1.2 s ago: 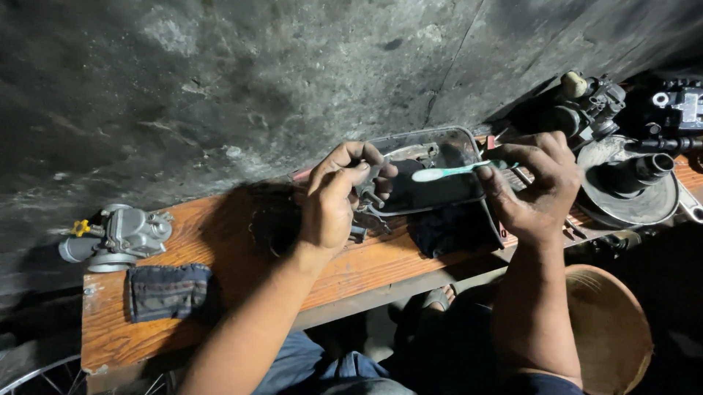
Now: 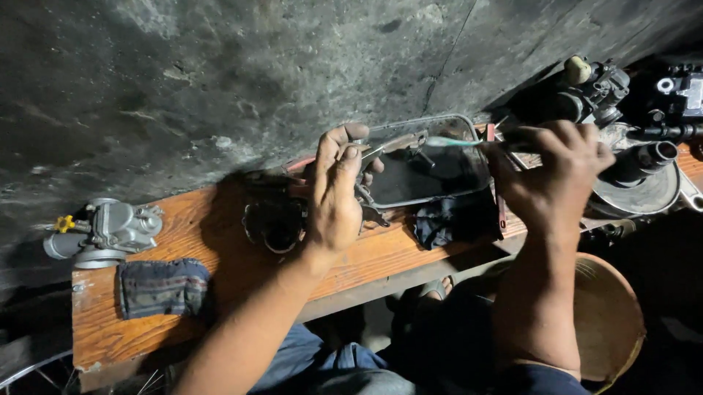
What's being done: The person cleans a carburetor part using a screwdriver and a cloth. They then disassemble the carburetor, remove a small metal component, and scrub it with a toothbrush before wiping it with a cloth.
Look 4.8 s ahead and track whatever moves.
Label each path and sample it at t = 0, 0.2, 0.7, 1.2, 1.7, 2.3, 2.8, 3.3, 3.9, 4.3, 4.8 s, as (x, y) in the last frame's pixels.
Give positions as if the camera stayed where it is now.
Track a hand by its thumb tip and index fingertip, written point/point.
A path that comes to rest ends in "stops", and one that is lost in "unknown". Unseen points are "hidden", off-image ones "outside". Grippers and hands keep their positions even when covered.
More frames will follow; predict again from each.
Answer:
green and white toothbrush: (479, 144) (454, 159) (455, 167) stops
flat metal bracket with bolts: (371, 157) (378, 144) (387, 133) (390, 141) (412, 162) (433, 173) (433, 182) (404, 153) (432, 179) stops
dark wiping cloth: (446, 223) (446, 223) (446, 223) (439, 218) (479, 163) (473, 190) (464, 202) (491, 180) (459, 187) (459, 185) (484, 171)
left hand: (353, 151)/(368, 132) (353, 151)/(369, 130) (378, 168)/(392, 126) (376, 166)/(390, 138) (385, 180)/(412, 161) (397, 199)/(426, 169) (392, 208)/(426, 173) (385, 179)/(402, 149) (422, 204)/(426, 180) (418, 198)/(424, 180) (418, 204)/(426, 183)
right hand: (477, 145)/(506, 133) (455, 166)/(472, 147) (468, 234)/(462, 204) (433, 249)/(441, 233) (504, 173)/(520, 153) (513, 172)/(517, 162) (495, 183)/(505, 174) (539, 170)/(551, 157) (460, 171)/(479, 147) (474, 157)/(478, 143) (541, 140)/(532, 132)

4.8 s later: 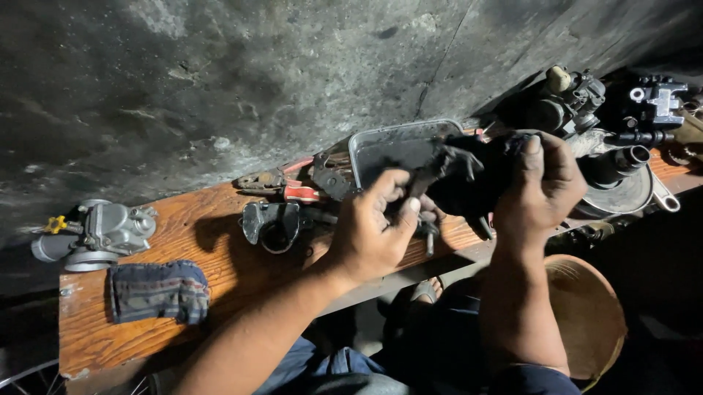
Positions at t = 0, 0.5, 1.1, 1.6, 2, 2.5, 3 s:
flat metal bracket with bolts: (425, 181) (397, 161) (441, 210) (401, 171) (411, 179) (408, 181) (401, 168)
dark wiping cloth: (478, 176) (423, 188) (443, 216) (441, 217) (459, 207) (460, 203) (432, 219)
left hand: (415, 208)/(423, 187) (393, 180)/(394, 172) (422, 202)/(429, 180) (417, 182)/(421, 170) (426, 195)/(432, 176) (420, 194)/(432, 177) (408, 185)/(419, 169)
right hand: (533, 145)/(524, 137) (424, 193)/(425, 167) (435, 206)/(447, 202) (449, 229)/(448, 215) (475, 194)/(496, 175) (467, 190)/(486, 179) (417, 227)/(416, 213)

